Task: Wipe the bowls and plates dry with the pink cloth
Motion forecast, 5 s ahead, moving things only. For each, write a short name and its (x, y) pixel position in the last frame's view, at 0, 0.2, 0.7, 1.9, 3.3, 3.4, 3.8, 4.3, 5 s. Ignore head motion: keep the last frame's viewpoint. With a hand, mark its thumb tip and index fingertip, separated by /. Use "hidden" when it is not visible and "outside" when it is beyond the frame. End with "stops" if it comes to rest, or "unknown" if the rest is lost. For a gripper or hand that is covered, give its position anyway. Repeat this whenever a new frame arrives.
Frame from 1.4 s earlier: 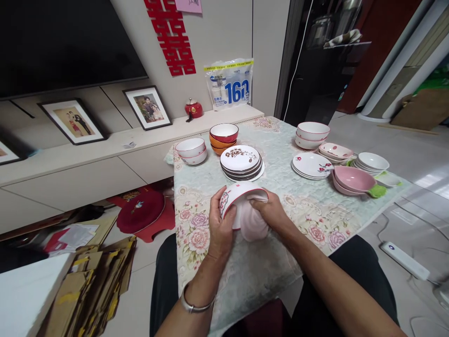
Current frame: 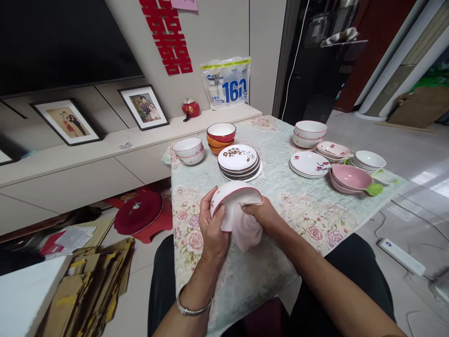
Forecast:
white bowl with red rim: (234, 202) (238, 200) (228, 205) (250, 185) (290, 159) (285, 163) (260, 183) (257, 181) (265, 165)
pink cloth: (245, 229) (250, 219) (242, 228) (258, 225) (283, 228) stops
left hand: (225, 205)/(216, 189) (234, 207)/(222, 187) (217, 200)/(215, 191) (236, 182)/(244, 179) (255, 198)/(255, 190) (256, 195)/(256, 189) (239, 178)/(268, 177) (245, 180)/(250, 175) (264, 187)/(248, 179)
right hand: (243, 205)/(238, 197) (252, 201)/(244, 184) (239, 208)/(235, 201) (260, 203)/(256, 210) (296, 171)/(297, 173) (291, 174)/(293, 177) (272, 193)/(270, 200) (264, 185)/(263, 190) (274, 167)/(274, 171)

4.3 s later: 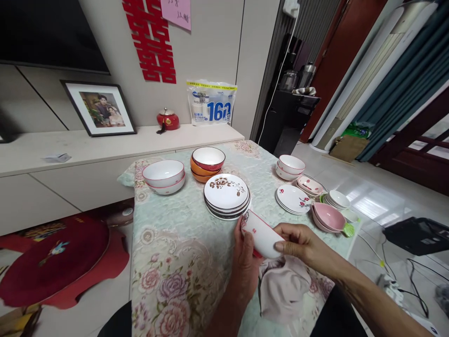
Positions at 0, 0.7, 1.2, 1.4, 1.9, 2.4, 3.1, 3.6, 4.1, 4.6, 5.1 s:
white bowl with red rim: (262, 236) (271, 217) (302, 153) (298, 154) (292, 160) stops
white plate with brown flowers: (226, 191) (226, 191) (226, 191) (226, 191) (226, 191) (226, 191) (226, 192) (230, 195) (231, 196) (236, 201) (250, 243)
left hand: (246, 230)/(244, 216) (267, 239)/(241, 220) (265, 244)/(261, 233) (264, 243)/(261, 234) (265, 243)/(263, 237) (264, 243)/(263, 238) (263, 246)/(264, 239) (262, 247)/(261, 238) (261, 243)/(257, 236) (246, 235)/(246, 231) (236, 235)/(242, 228)
right hand: (275, 246)/(269, 246) (283, 222)/(277, 221) (306, 160)/(303, 158) (300, 160)/(299, 158) (293, 165)/(291, 163) (294, 165)/(290, 162) (236, 190)/(241, 182) (242, 191)/(241, 184) (244, 194)/(243, 190) (253, 197)/(252, 195) (266, 224)/(259, 217)

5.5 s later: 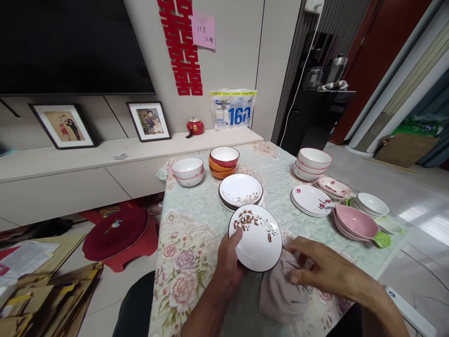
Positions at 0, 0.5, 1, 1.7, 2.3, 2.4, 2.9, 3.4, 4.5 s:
pink cloth: (283, 290) (289, 248) (248, 245) (257, 277) (254, 274) (250, 260) (250, 269) (256, 266) (246, 231)
white plate with brown flowers: (255, 238) (260, 246) (259, 246) (259, 246) (263, 252) (264, 253) (265, 257) (264, 260) (269, 262)
left hand: (244, 226)/(247, 222) (251, 229)/(257, 226) (239, 224)/(256, 224) (240, 224)/(255, 224) (237, 226)/(247, 231) (243, 228)/(251, 230) (242, 228)/(248, 232) (247, 231)/(253, 231) (253, 256)/(257, 231)
right hand: (290, 278)/(284, 259) (293, 241)/(290, 240) (255, 248)/(245, 224) (257, 256)/(249, 263) (249, 256)/(244, 259) (253, 243)/(245, 243) (254, 249)/(247, 250) (264, 246)/(260, 245) (258, 242)/(246, 236)

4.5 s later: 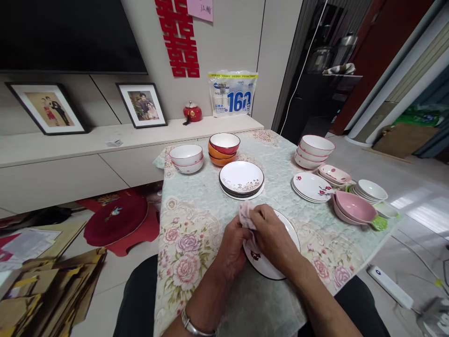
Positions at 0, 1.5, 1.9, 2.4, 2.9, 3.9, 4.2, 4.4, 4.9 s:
pink cloth: (247, 216) (264, 221) (272, 221) (269, 218) (275, 219) (259, 222) (260, 258) (266, 229) (251, 239)
white plate with brown flowers: (271, 243) (268, 246) (260, 229) (266, 239) (267, 232) (262, 234) (260, 233) (262, 234) (263, 237)
left hand: (256, 238)/(259, 215) (263, 232)/(260, 217) (257, 221)/(249, 208) (263, 228)/(261, 216) (256, 220)/(255, 213) (243, 211)/(254, 210) (239, 213)/(254, 214) stops
right hand: (259, 226)/(247, 220) (272, 214)/(267, 213) (277, 213)/(281, 221) (277, 213)/(271, 208) (280, 211)/(278, 212) (266, 221)/(263, 215) (262, 239)/(254, 240) (269, 219)/(265, 208) (255, 222)/(246, 213)

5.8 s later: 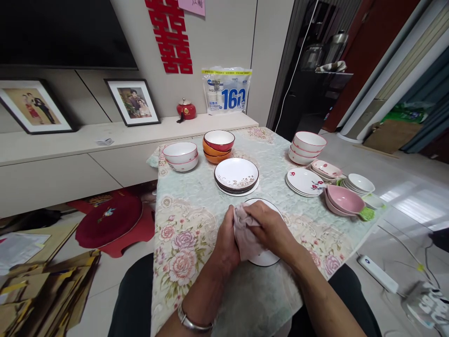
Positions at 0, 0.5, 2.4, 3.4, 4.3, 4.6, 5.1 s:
pink cloth: (246, 235) (258, 219) (250, 219) (262, 231) (251, 212) (267, 219) (257, 218)
white plate with brown flowers: (259, 232) (263, 238) (255, 230) hidden (264, 244) (261, 235) (265, 244)
left hand: (239, 206)/(248, 211) (258, 224)/(256, 210) (239, 206)/(242, 204) unknown
right hand: (253, 222)/(241, 214) (265, 211)/(256, 197) (255, 216)/(251, 213) (264, 223)/(262, 222) (259, 214)/(251, 205) (271, 206)/(270, 209) (263, 212)/(254, 206)

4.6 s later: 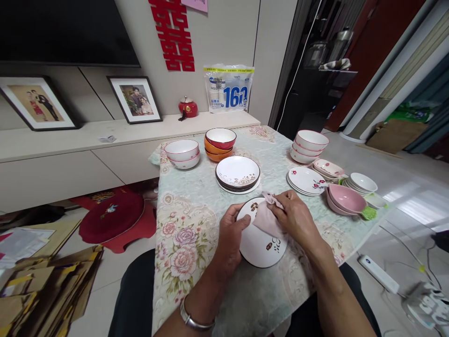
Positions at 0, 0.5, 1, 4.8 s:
pink cloth: (268, 217) (257, 215) (273, 219) (251, 210)
white plate with brown flowers: (262, 232) (265, 241) (258, 223) (261, 231)
left hand: (253, 216)/(249, 206) (260, 225)/(256, 213) (251, 212)/(248, 202) (241, 204)/(243, 206)
right hand: (272, 204)/(271, 208) (264, 210)/(255, 203) (276, 205)/(280, 214) (258, 213)/(249, 207)

